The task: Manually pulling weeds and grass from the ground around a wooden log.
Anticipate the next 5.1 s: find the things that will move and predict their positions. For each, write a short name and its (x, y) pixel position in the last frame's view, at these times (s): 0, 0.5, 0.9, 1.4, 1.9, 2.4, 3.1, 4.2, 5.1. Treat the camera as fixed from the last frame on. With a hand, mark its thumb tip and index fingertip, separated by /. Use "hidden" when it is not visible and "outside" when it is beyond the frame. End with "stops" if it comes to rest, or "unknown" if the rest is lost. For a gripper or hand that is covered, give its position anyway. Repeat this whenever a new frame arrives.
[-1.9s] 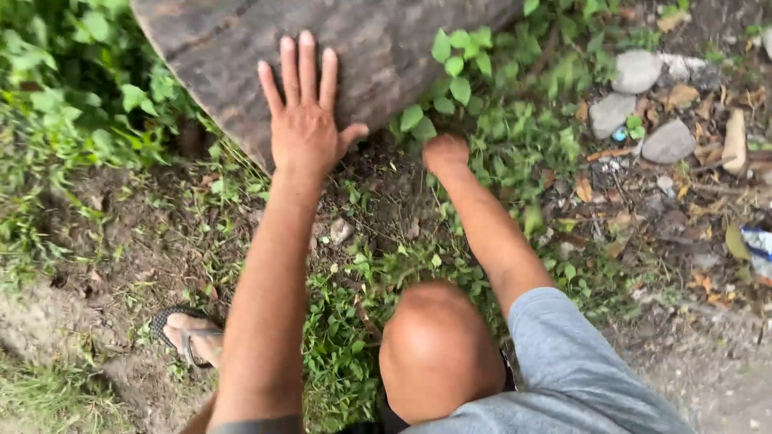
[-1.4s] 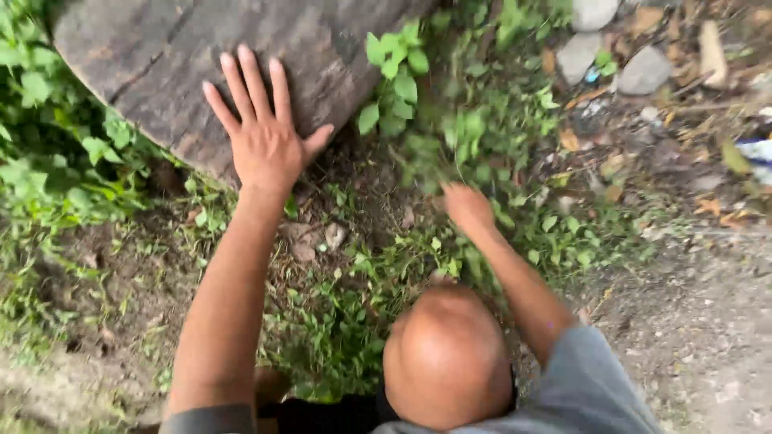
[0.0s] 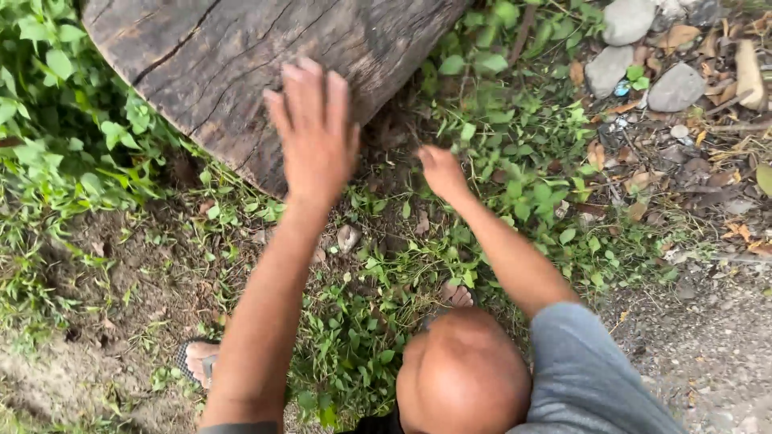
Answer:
small leafy weed sprig: hidden (438, 170) (449, 160) (434, 177) (461, 305) hidden hidden hidden hidden
weed clump with soil and dry leaves: hidden hidden hidden hidden hidden (490, 69) (521, 243) hidden hidden
weed stalk with pale root: hidden hidden hidden hidden hidden hidden hidden (469, 196) (433, 227)
left hand: (355, 124)/(328, 72) (422, 237)/(424, 230) (391, 236)/(392, 230) (409, 230)/(403, 210) (415, 224)/(407, 223) (400, 231)/(396, 216) (456, 197)/(446, 192) (467, 227)/(452, 227) (412, 211)/(414, 223)
right hand: (418, 152)/(413, 153) (457, 206)/(455, 194) (443, 187)/(449, 186) (420, 189)/(426, 208) (451, 265)/(449, 250) (442, 131)/(460, 74) (547, 280)/(548, 277) (465, 198)/(465, 216) (430, 223)/(459, 195)

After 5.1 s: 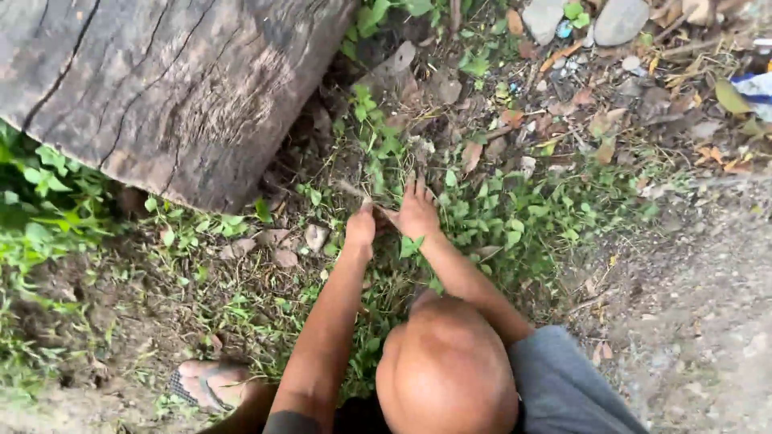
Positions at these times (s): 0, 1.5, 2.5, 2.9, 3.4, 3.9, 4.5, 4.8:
handful of green weeds: hidden hidden hidden hidden hidden (96, 127) (104, 140) (87, 161)
left hand: (366, 205)/(373, 216) (311, 209)/(313, 212) (241, 265)/(246, 270) (107, 255)/(87, 246) (90, 157)/(87, 131) (130, 154)/(139, 157) (142, 162)/(129, 145) (148, 188)/(152, 185)
right hand: (384, 214)/(409, 180) (327, 168)/(333, 167) (286, 189)/(304, 203) outside outside outside outside outside

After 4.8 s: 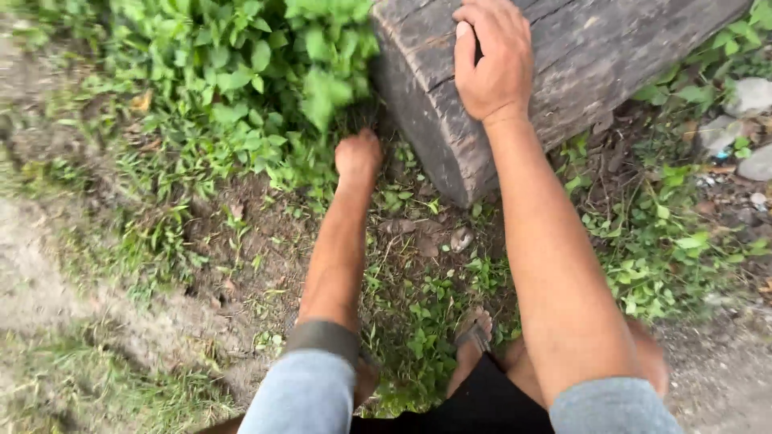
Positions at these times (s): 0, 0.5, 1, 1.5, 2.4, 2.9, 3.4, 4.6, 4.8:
handful of green weeds: (328, 102) (377, 275) hidden hidden hidden hidden hidden hidden hidden
thin green weed stems: hidden hidden (325, 65) (354, 170) hidden hidden hidden hidden hidden
leafy weed sprigs: hidden hidden hidden hidden (355, 119) (387, 142) (396, 210) hidden hidden
long-stemmed broadleaf weeds: hidden hidden hidden hidden hidden hidden hidden (333, 21) (284, 13)
left hand: (368, 146)/(364, 143) (359, 264)/(376, 243) (328, 87)/(327, 92) (381, 188)/(385, 190) (381, 151)/(397, 137) (343, 110)/(356, 107) (347, 195)/(358, 195) (371, 116)/(377, 91) (342, 51)/(336, 19)
right hand: (466, 24)/(456, 15) (463, 22)/(453, 15) (462, 20)/(453, 10) (462, 23)/(456, 11) (465, 20)/(454, 5) (459, 17)/(455, 5) (450, 29)/(447, 19) (381, 47)/(380, 33) (382, 45)/(383, 35)

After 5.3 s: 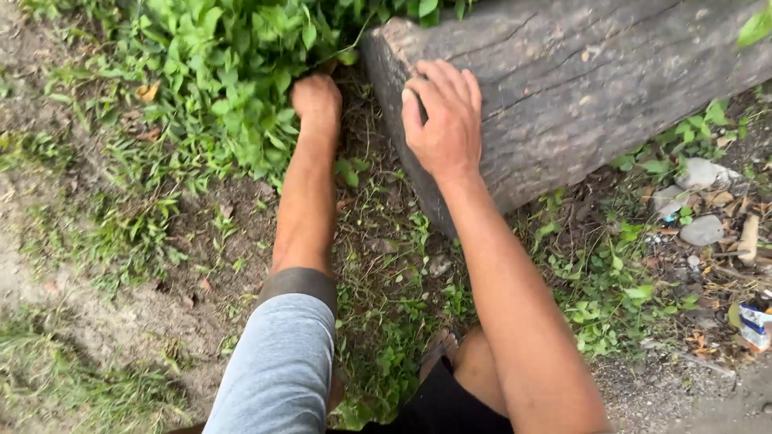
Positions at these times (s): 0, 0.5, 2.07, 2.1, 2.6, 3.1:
long-stemmed broadleaf weeds: (302, 60) (290, 317) hidden hidden hidden hidden
handful of weeds and grass: hidden hidden (341, 246) (341, 261) (346, 324) outside
left hand: (322, 100)/(326, 111) (343, 263)/(346, 266) (354, 258)/(358, 258) (358, 273)/(360, 275) (406, 324)/(406, 322) outside
right hand: (408, 101)/(406, 93) (409, 108)/(407, 98) (407, 110)/(409, 100) (408, 109)/(409, 98) (429, 193)/(426, 191) outside/(545, 411)

